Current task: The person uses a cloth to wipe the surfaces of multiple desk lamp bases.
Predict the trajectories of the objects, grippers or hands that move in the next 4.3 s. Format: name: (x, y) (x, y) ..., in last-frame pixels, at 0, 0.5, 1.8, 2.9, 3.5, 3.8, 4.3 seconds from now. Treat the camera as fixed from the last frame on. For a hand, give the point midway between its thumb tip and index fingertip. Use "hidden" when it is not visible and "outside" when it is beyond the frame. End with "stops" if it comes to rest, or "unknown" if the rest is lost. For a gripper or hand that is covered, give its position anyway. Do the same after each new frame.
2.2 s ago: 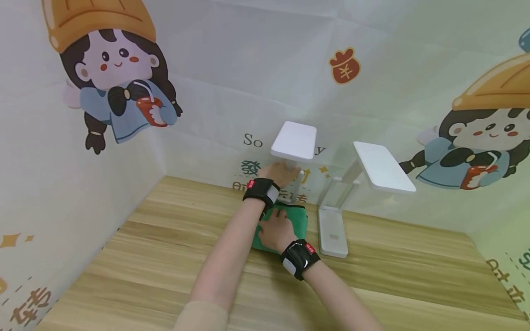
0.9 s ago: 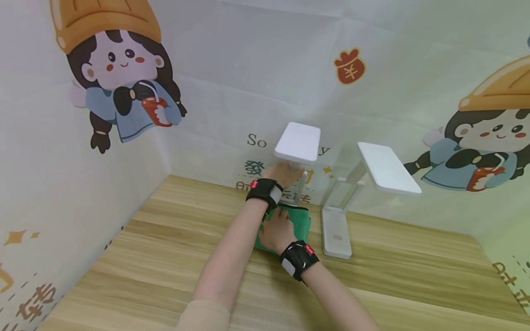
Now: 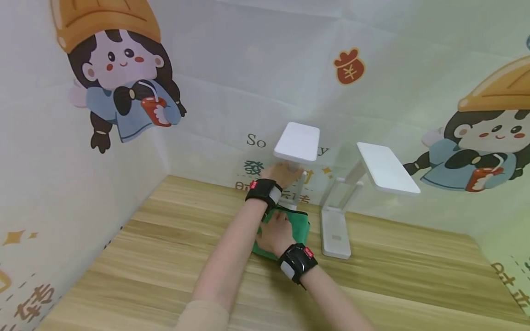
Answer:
right hand: (255, 220) (255, 222) (264, 226) (262, 231) (262, 232) (264, 230) (266, 227)

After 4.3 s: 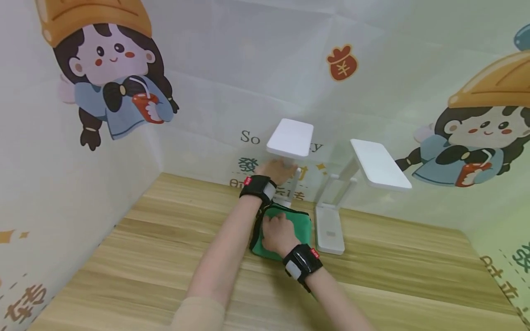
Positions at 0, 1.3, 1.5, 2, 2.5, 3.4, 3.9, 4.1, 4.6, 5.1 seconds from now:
right hand: (261, 224) (263, 220) (267, 215) (269, 215) (269, 216) (266, 212) (259, 213) (253, 217) (250, 218) (255, 226)

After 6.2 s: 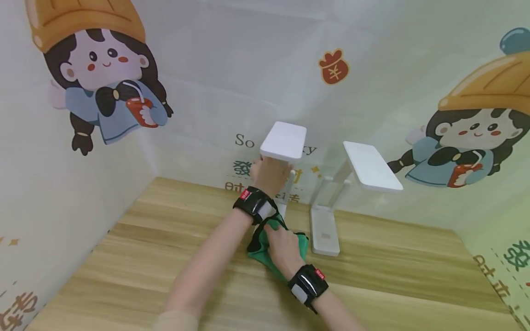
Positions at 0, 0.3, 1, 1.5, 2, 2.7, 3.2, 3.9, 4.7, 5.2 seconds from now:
green cloth with black trim: (277, 246) (302, 242) (325, 236) (321, 241) (322, 242) (323, 246) stops
left hand: (278, 163) (297, 187) (330, 177) (328, 176) (328, 175) (326, 184) stops
right hand: (266, 231) (289, 228) (308, 224) (303, 227) (304, 228) (309, 230) (307, 231) (314, 227) stops

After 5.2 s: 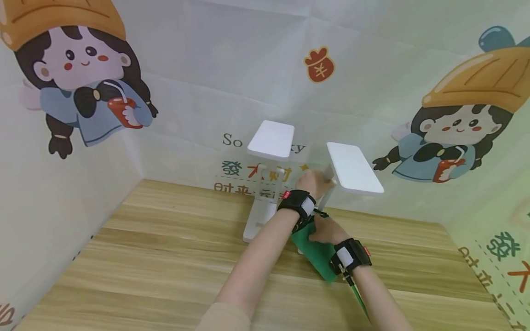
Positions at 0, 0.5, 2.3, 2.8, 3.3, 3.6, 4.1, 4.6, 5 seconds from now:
green cloth with black trim: (316, 246) (316, 248) (319, 235) (317, 236) (314, 238) (313, 243) (314, 239) (313, 241) (312, 251)
right hand: (303, 224) (303, 226) (298, 228) (292, 222) (289, 228) (292, 230) (289, 223) (286, 221) (288, 238)

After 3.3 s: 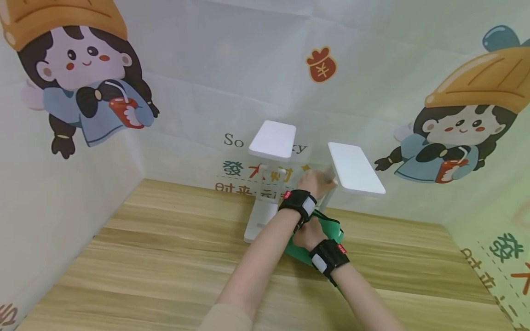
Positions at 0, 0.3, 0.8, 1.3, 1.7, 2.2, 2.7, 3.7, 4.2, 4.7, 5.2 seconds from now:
green cloth with black trim: (316, 239) (314, 244) (316, 240) (315, 242) (313, 252) (323, 252) (319, 252) (315, 251) (322, 250) stops
right hand: (290, 228) (293, 230) (290, 224) (287, 222) (289, 239) (300, 240) (299, 239) (294, 237) (298, 237) stops

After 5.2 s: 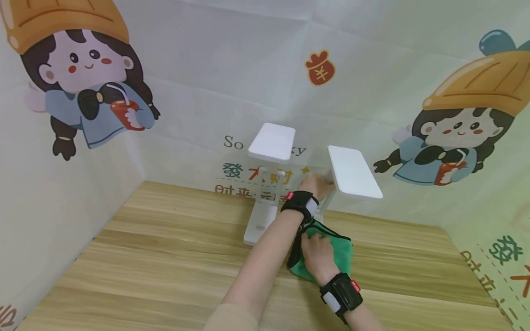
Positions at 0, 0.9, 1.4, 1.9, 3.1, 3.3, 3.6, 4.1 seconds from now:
green cloth with black trim: (321, 252) (317, 237) (315, 248) (316, 246) (316, 251) (316, 251) (318, 247) (318, 246)
right hand: (298, 239) (298, 231) (295, 232) (296, 231) (300, 227) stops

